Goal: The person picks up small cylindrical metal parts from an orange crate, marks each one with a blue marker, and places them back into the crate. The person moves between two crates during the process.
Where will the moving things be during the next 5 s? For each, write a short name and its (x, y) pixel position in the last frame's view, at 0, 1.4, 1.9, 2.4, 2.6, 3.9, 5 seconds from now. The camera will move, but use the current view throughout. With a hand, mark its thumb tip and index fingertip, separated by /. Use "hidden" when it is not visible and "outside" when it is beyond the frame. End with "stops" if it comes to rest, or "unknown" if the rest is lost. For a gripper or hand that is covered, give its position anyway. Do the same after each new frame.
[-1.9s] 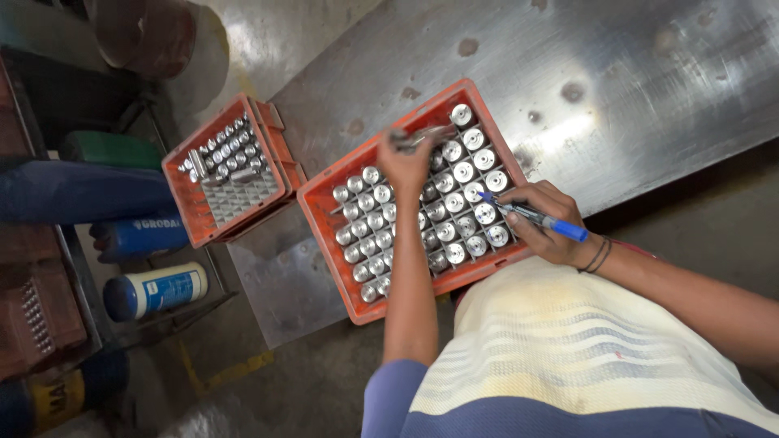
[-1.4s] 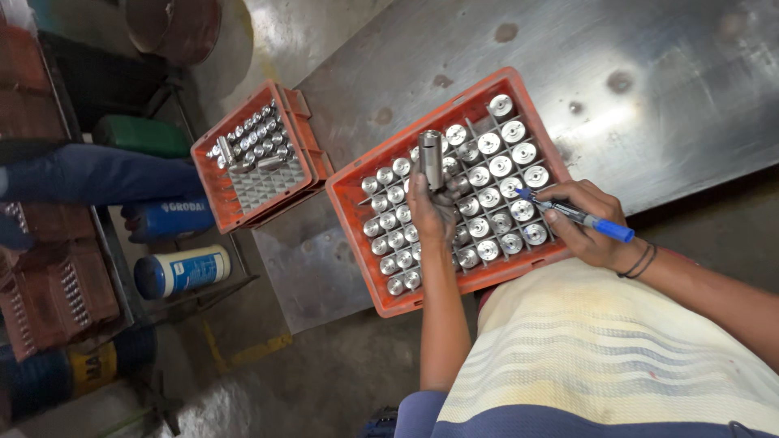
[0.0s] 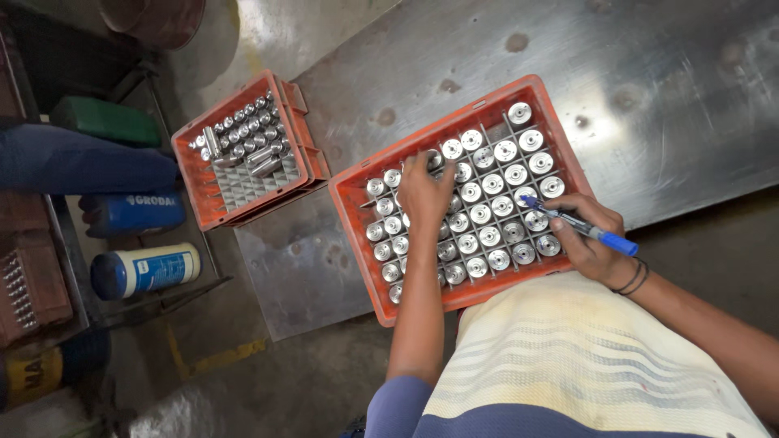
blue marker: (582, 226) (546, 240) (527, 259) (542, 246) (537, 252) (550, 248) (534, 254)
silver metal cylinder: (461, 173) (429, 164) (440, 184) (475, 201) (466, 196) (484, 193) hidden
silver metal cylinder: (471, 140) (471, 140) (471, 140) (471, 140) (471, 140) (471, 140) (488, 183)
left hand: (451, 160)/(433, 154) (445, 165)/(429, 147) (429, 163)/(449, 159) (472, 178)/(473, 168) (463, 175)/(463, 168) (477, 170)/(486, 159) (468, 153)/(492, 155)
right hand: (555, 218)/(552, 204) (519, 235)/(516, 219) (507, 250)/(501, 234) (515, 245)/(511, 228) (514, 249)/(509, 233) (524, 246)/(519, 230) (515, 244)/(511, 228)

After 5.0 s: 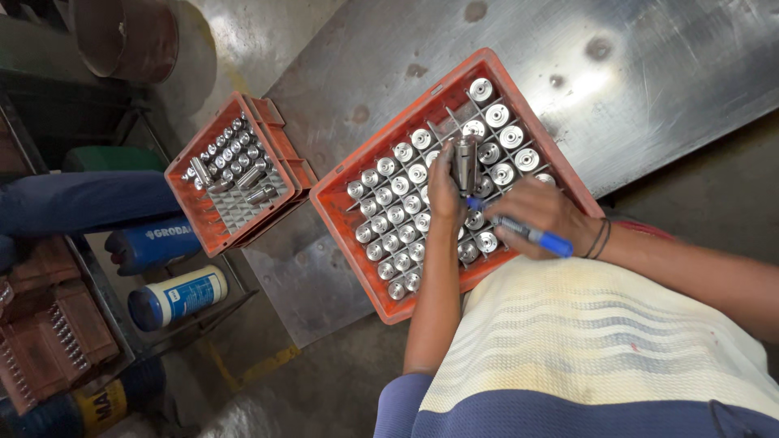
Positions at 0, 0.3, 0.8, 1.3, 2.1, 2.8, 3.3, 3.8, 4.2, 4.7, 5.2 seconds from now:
blue marker: (522, 229) (540, 213) (553, 194) (563, 189) (567, 185) (550, 224) (575, 195) (590, 172) (602, 157) (605, 169) (612, 181)
silver metal cylinder: (466, 164) (465, 168) (435, 129) (421, 135) (443, 121) stops
silver metal cylinder: (473, 129) (473, 129) (473, 129) (473, 129) (472, 128) (491, 166) (474, 135) (494, 125) (474, 131) stops
silver metal cylinder: (364, 232) (364, 232) (364, 232) (364, 232) (364, 232) (364, 232) (364, 232) (364, 232) (384, 221) (362, 211) (440, 112)
left hand: (444, 137)/(469, 134) (457, 147)/(460, 135) (445, 130)/(427, 114) (443, 128)/(424, 131) (481, 133)/(457, 126) (483, 138)/(486, 133) (495, 140)/(472, 115) (513, 120)/(491, 89) (396, 216)/(383, 201) (385, 215)/(356, 190) (467, 97)/(445, 114)
right hand: (502, 221)/(495, 206) (510, 214)/(504, 196) (525, 190)/(522, 173) (534, 185)/(530, 168) (539, 182)/(536, 166) (527, 219)/(522, 203) (547, 189)/(542, 174) (561, 170)/(558, 159) (569, 152)/(571, 145) (576, 163)/(572, 151) (580, 172)/(577, 156)

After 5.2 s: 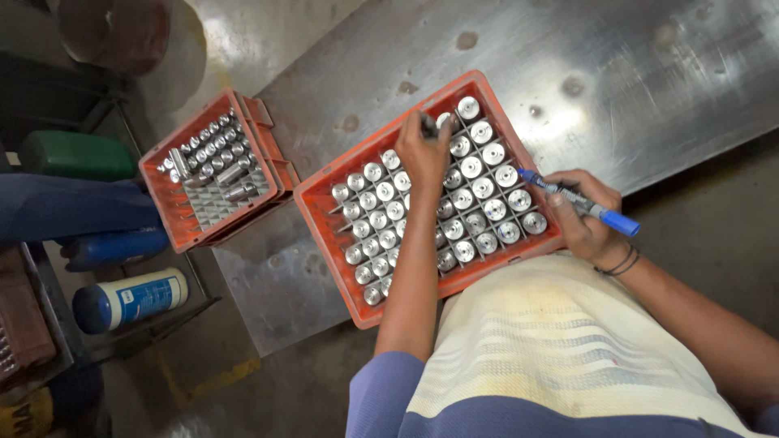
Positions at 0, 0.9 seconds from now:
blue marker: (581, 203) (603, 202)
silver metal cylinder: (428, 125) (455, 116)
left hand: (454, 116)/(432, 129) (492, 218)/(473, 202)
right hand: (553, 192)/(551, 179) (571, 200)/(567, 191)

